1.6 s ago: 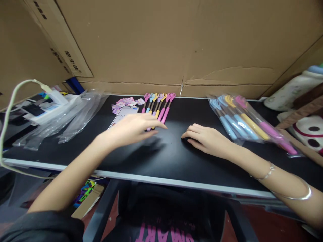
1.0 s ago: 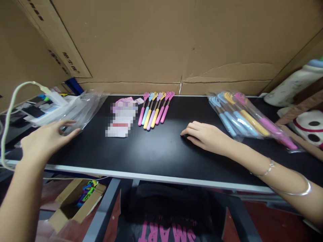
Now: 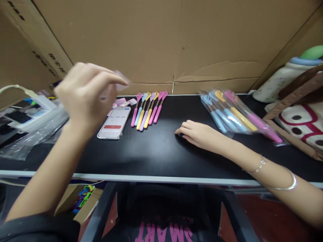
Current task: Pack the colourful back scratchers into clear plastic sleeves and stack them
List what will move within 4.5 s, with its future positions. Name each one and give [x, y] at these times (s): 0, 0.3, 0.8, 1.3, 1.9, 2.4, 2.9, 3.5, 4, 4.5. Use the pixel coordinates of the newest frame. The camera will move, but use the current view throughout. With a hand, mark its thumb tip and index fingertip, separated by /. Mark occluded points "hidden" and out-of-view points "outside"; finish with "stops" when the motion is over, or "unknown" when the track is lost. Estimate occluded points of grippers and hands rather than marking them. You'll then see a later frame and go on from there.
clear plastic sleeve: [108, 87] [162, 110] [157, 106] [169, 123] [180, 118] [186, 124] [184, 126] [192, 129] [178, 122] [166, 110]
left hand: [112, 80]/[125, 81] [173, 119]/[177, 120] [176, 132]/[182, 133] [178, 136]/[185, 136] [182, 142]/[186, 144] [184, 149]/[187, 152] [183, 150]/[191, 153] [168, 125]/[186, 112] [168, 99]/[178, 98] [154, 103]/[161, 101]
right hand: [183, 134]/[178, 135] [184, 127]/[181, 125] [183, 124]/[181, 118] [184, 126]/[181, 117] [188, 110]/[190, 117] [195, 104]/[193, 112] [187, 116]/[187, 113] [183, 116]/[183, 116] [182, 123]/[179, 121] [191, 118]/[191, 115]

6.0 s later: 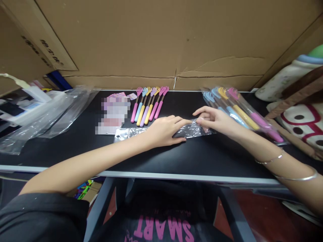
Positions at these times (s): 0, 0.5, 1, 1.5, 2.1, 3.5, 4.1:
clear plastic sleeve: [164, 132] [163, 130] [159, 128] [158, 127] [158, 129] [145, 117] [148, 119]
pink back scratcher: [161, 102] [161, 102] [161, 102] [161, 102] [161, 102] [201, 111] [205, 102]
left hand: [184, 138]/[190, 123] [183, 136]/[188, 121] [182, 135]/[186, 122] [178, 127]/[186, 119] [177, 132]/[186, 121] [167, 116]/[166, 107] [169, 120]/[172, 110]
right hand: [193, 122]/[194, 116] [196, 120]/[196, 113] [194, 125]/[192, 117] [197, 116]/[195, 111] [166, 105]/[159, 104] [195, 108]/[196, 105] [202, 102]/[198, 95]

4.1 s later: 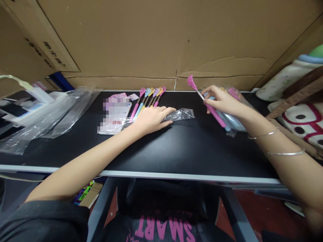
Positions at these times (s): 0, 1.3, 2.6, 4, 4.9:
clear plastic sleeve: [149, 119] [146, 126] [142, 123] [138, 122] [144, 113]
pink back scratcher: [206, 102] [211, 116] [203, 118] [197, 119] [192, 114]
left hand: [170, 120]/[173, 110] [171, 135]/[180, 122] [170, 119]/[176, 113] [170, 118]/[176, 113] [170, 121]/[174, 105]
right hand: [203, 102]/[199, 95] [210, 118]/[207, 117] [204, 122]/[198, 120] [195, 123]/[192, 120] [192, 119]/[191, 115]

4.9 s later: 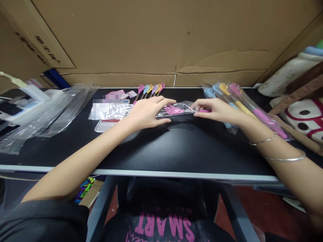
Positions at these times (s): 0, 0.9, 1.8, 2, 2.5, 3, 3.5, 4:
clear plastic sleeve: [142, 110] [141, 108] [151, 106] [152, 107] [154, 112] [153, 110] [163, 116] [163, 116]
pink back scratcher: [192, 111] [188, 114] [189, 107] [189, 107] [175, 113] [172, 112] [164, 116] [161, 116]
left hand: [169, 119]/[173, 102] [167, 115]/[173, 108] [162, 113]/[169, 100] [163, 114]/[168, 102] [166, 115]/[175, 108] [163, 112]/[171, 108] [167, 117]/[175, 113] [171, 117]/[177, 113]
right hand: [192, 116]/[191, 112] [200, 120]/[201, 121] [201, 111]/[200, 110] [201, 112]/[200, 111] [189, 119]/[188, 112] [202, 116]/[194, 113] [194, 121]/[196, 123] [191, 122]/[184, 116]

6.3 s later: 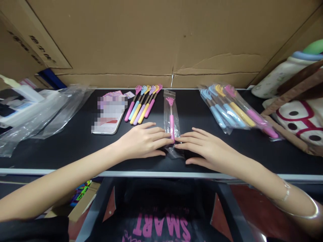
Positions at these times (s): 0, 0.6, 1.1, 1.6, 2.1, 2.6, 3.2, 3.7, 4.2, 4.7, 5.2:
clear plastic sleeve: [172, 122] [171, 121] [171, 115] [171, 114] [171, 113] stops
pink back scratcher: [172, 119] [171, 119] [170, 117] [171, 116] [171, 115] [171, 115] stops
left hand: [168, 151]/[172, 140] [169, 147]/[165, 149] [165, 135]/[165, 134] [167, 129]/[164, 130] [167, 128]/[168, 126] [167, 127]/[167, 128] [165, 140]/[171, 129] [167, 153]/[169, 128] [167, 152]/[169, 127] stops
right hand: [184, 159]/[174, 147] [184, 151]/[180, 154] [181, 138]/[180, 138] [176, 130]/[179, 129] [176, 129]/[179, 126] [178, 129]/[175, 129] [183, 136]/[172, 133] [183, 148]/[171, 128] stops

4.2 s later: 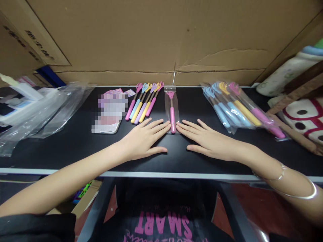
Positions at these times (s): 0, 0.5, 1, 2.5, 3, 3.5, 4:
clear plastic sleeve: [172, 110] [172, 110] [172, 110] [173, 109] [172, 111] [182, 112] [178, 114]
pink back scratcher: [172, 112] [172, 112] [172, 112] [172, 111] [171, 112] [180, 113] [177, 115]
left hand: [169, 152]/[171, 126] [170, 149]/[173, 126] [170, 150]/[172, 126] [167, 140]/[172, 125] [166, 134]/[167, 124] [159, 123]/[163, 117] [166, 129]/[164, 130]
right hand: [185, 148]/[173, 127] [185, 148]/[174, 128] [185, 148]/[174, 128] [172, 126]/[169, 121] [169, 126]/[170, 123] [161, 123]/[165, 120] [171, 126]/[170, 128]

